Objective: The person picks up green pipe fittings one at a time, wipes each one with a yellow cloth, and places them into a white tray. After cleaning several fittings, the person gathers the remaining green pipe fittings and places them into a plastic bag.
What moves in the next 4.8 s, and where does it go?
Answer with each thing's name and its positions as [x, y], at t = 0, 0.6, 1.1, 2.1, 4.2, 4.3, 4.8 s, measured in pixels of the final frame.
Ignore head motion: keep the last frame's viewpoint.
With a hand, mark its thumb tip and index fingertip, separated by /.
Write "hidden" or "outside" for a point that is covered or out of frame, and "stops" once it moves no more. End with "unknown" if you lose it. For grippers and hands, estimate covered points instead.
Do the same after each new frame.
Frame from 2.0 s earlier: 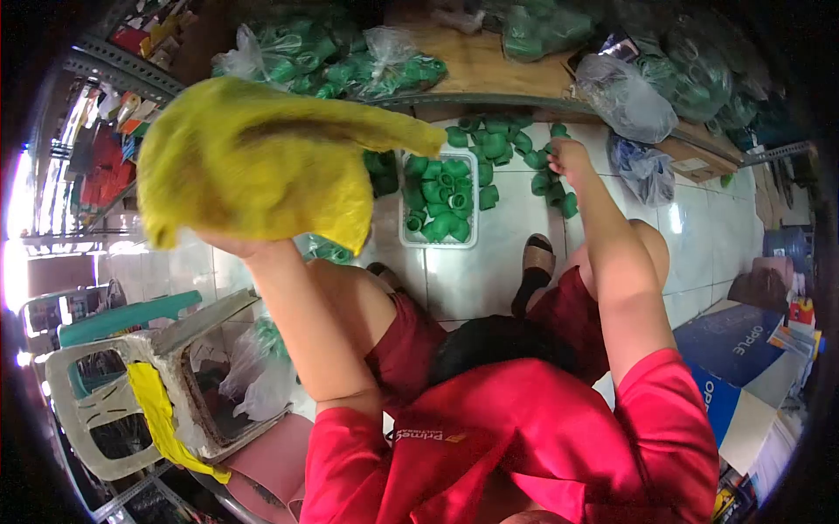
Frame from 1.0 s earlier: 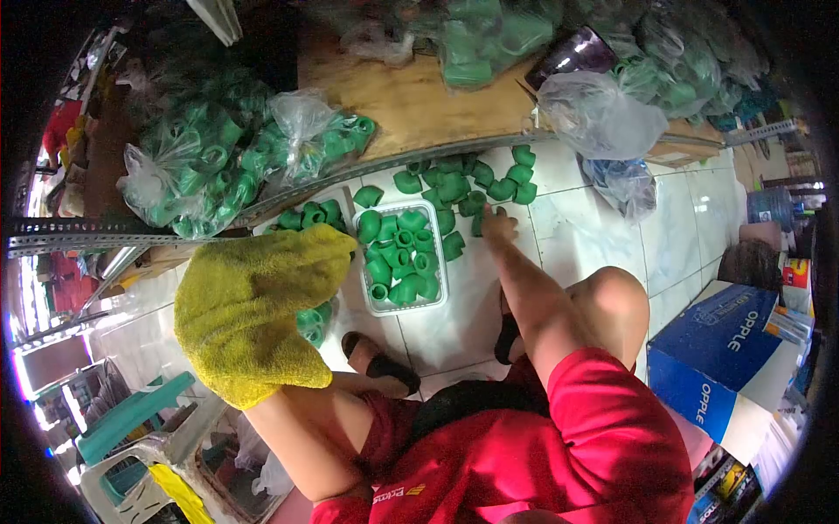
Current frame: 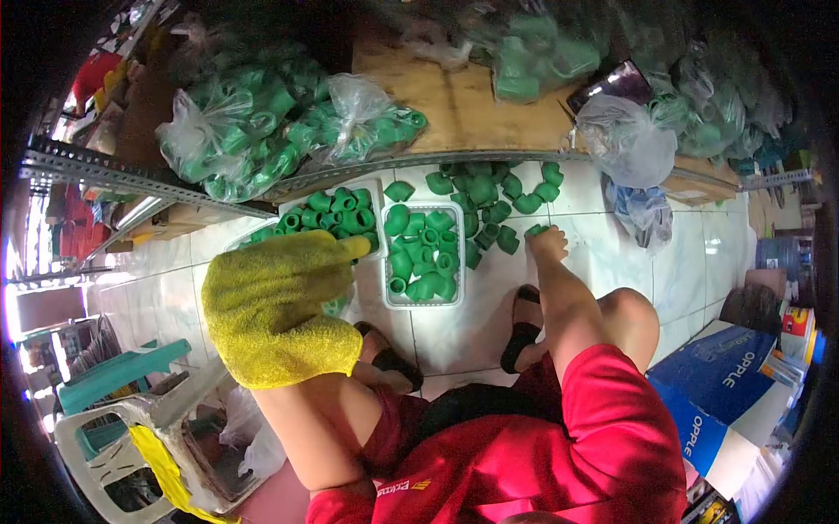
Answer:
yellow cloth: [278, 308] [262, 335] [302, 353] [359, 339] [394, 297] [390, 304] [391, 321]
green pipe elbow fitting: [536, 233] [498, 225] [400, 209] [371, 274] hidden [398, 262] [390, 277]
left hand: [255, 312]/[261, 295] [261, 320]/[265, 316] [348, 316]/[341, 322] [333, 270]/[363, 248] [417, 279]/[389, 244] [410, 285]/[379, 244] [354, 283]/[361, 246]
right hand: [530, 235]/[553, 233] [525, 244]/[543, 240] [396, 239]/[413, 171] [436, 242]/[421, 255] [427, 283]/[418, 245] [420, 300]/[411, 255] [421, 301]/[410, 262]

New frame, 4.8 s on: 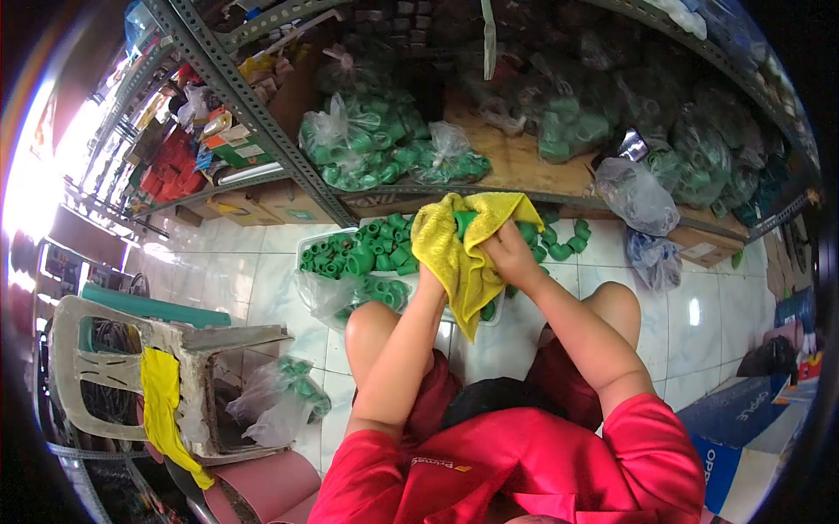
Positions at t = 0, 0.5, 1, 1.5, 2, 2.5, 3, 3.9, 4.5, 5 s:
yellow cloth: [461, 249] [457, 240] [459, 239] [464, 246] [454, 255] [472, 250] [469, 238] [457, 243] [444, 258] [449, 242]
green pipe elbow fitting: [465, 223] [486, 224] [477, 217] [482, 210] [475, 210] [470, 218] [490, 217] [474, 209] [466, 240] [497, 230]
left hand: [445, 218]/[452, 203] [485, 246]/[466, 212] [475, 242]/[464, 217] [482, 247]/[470, 216] [467, 238]/[469, 220] [464, 220]/[467, 207] [472, 223]/[482, 212] [466, 237]/[464, 220] [444, 225]/[450, 217] [494, 253]/[486, 221]
right hand: [485, 230]/[481, 208] [496, 201]/[490, 195] [498, 195]/[484, 199] [487, 218]/[492, 204] [467, 230]/[486, 204] [518, 197]/[500, 193] [511, 194]/[497, 200] [503, 206]/[514, 206] [460, 257]/[466, 220] [493, 211]/[475, 229]

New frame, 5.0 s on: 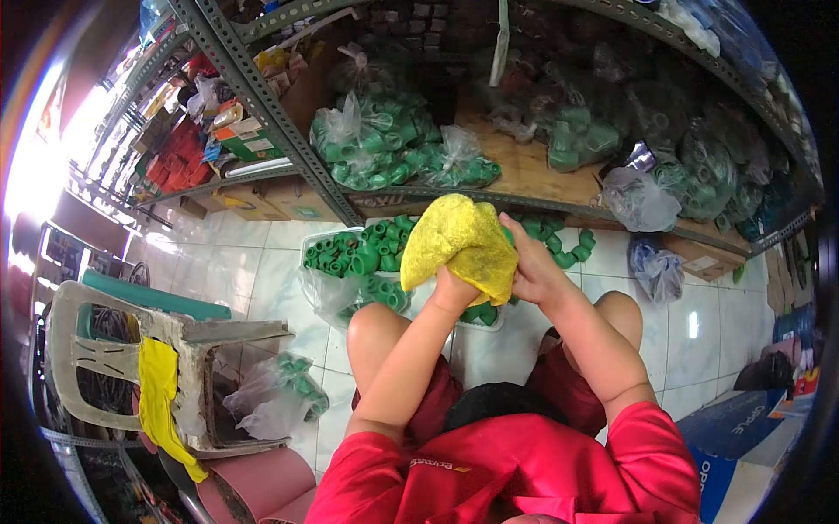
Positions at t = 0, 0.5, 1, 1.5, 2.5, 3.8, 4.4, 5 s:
yellow cloth: [459, 245] [465, 270] [461, 265] [434, 238] [460, 237] [458, 234] [442, 228] [445, 223]
green pipe elbow fitting: [507, 236] [465, 232] [470, 233] [484, 213] [507, 231] [495, 225] [484, 230] [490, 218]
left hand: [503, 259]/[497, 227] [451, 224]/[462, 213] [448, 215]/[465, 212] [422, 213]/[435, 198] [491, 250]/[488, 232] [478, 237]/[478, 224] [464, 227]/[464, 216] [475, 236]/[473, 220]
right hand: [504, 217]/[485, 233] [476, 251]/[487, 215] [492, 229]/[490, 201] [501, 231]/[499, 190] [504, 218]/[504, 225] [501, 230]/[496, 224] [491, 229]/[487, 216] [504, 212]/[486, 216]

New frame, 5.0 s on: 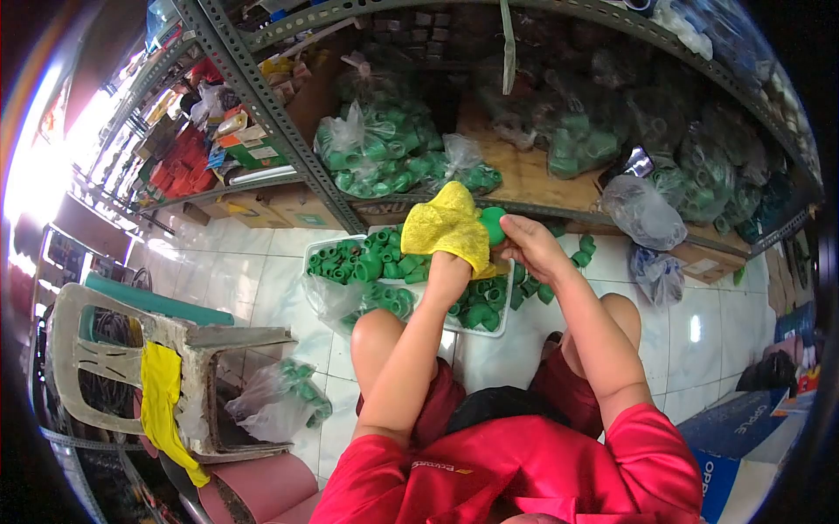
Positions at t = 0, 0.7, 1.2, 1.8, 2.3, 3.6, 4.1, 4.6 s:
yellow cloth: [448, 229] [473, 262] [450, 251] [451, 243] [471, 264] [482, 285] [476, 297] [517, 240]
green pipe elbow fitting: [492, 224] [462, 229] [438, 221] [456, 219] [505, 202] [447, 226] [462, 236] [424, 233]
left hand: [477, 242]/[476, 226] [449, 217]/[471, 214] [413, 216]/[444, 207] [442, 230]/[448, 218] [446, 255]/[447, 244] [424, 211]/[456, 213] [446, 215]/[456, 219] [398, 213]/[426, 222]
right hand: [505, 218]/[488, 222] [524, 223]/[522, 198] [491, 261]/[474, 279] [489, 248]/[490, 227] [517, 218]/[519, 197] [486, 280]/[478, 248] [483, 272]/[471, 251] [572, 195]/[549, 189]

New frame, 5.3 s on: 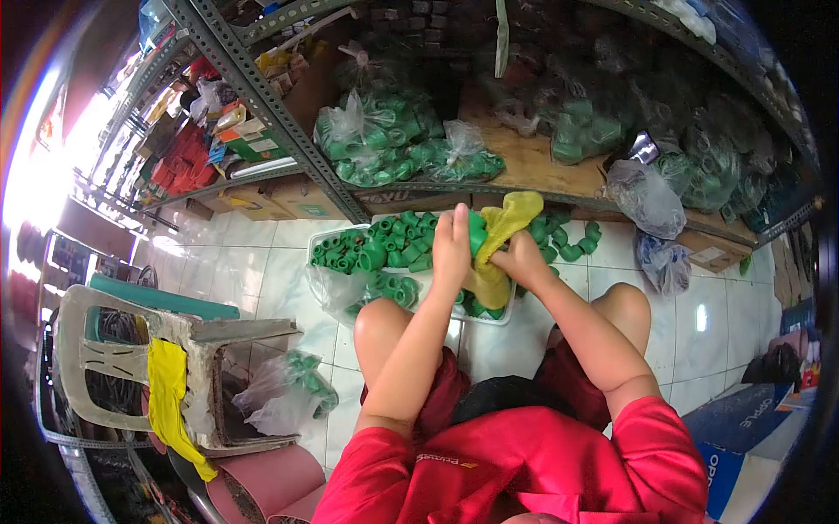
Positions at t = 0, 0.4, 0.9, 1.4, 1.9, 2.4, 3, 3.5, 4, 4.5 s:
yellow cloth: [498, 246] [498, 278] [511, 247] [501, 275] [511, 261] [495, 281] [513, 279] [492, 252] [521, 235] [487, 271]
green pipe elbow fitting: [475, 232] [489, 228] [488, 241] [485, 238] [481, 237] [492, 234] [493, 239] [486, 213] [481, 237] [490, 232]
left hand: [460, 209]/[466, 218] [472, 213]/[483, 210] [476, 214]/[484, 219] [468, 215]/[481, 226] [466, 215]/[472, 229] [465, 224]/[492, 207] [489, 245]/[488, 226] [477, 224]/[468, 195] [471, 222]/[469, 229] [493, 233]/[488, 210]
right hand: [486, 249]/[487, 222] [482, 244]/[483, 233] [487, 245]/[489, 235] [492, 241]/[496, 234] [493, 247]/[499, 234] [489, 241]/[491, 233] [499, 242]/[494, 240] [500, 230]/[494, 221] [503, 243]/[502, 223] [487, 237]/[486, 233]

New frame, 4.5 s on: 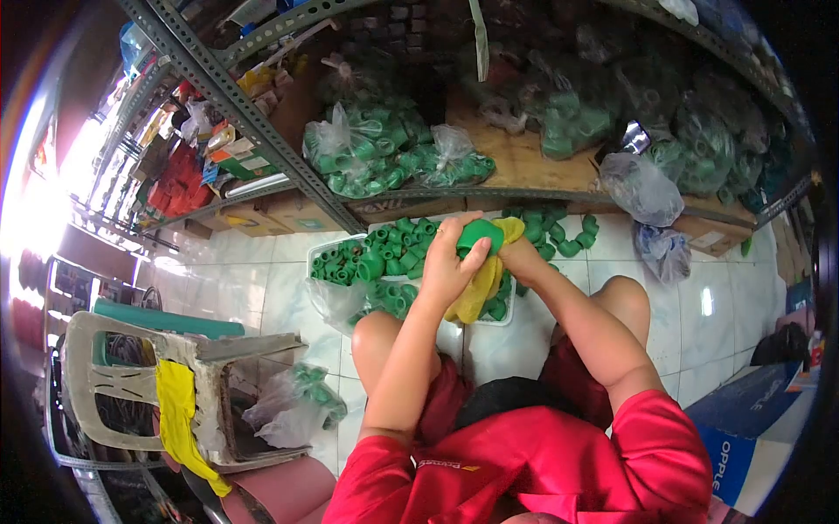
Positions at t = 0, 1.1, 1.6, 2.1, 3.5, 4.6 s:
yellow cloth: [481, 275] [491, 262] [483, 291] [504, 240] [511, 338] [439, 233]
green pipe elbow fitting: [480, 237] [466, 240] [458, 241] [494, 207] [481, 259] hidden
left hand: [483, 238]/[477, 216] [456, 219]/[450, 227] [438, 219]/[464, 233] [483, 238]/[453, 195] [485, 263]/[471, 262] [454, 248]/[446, 222]
right hand: [479, 242]/[478, 237] [487, 268]/[487, 252] [470, 269]/[471, 252] [507, 219]/[500, 206] [522, 332]/[508, 324] [500, 187]/[490, 183]

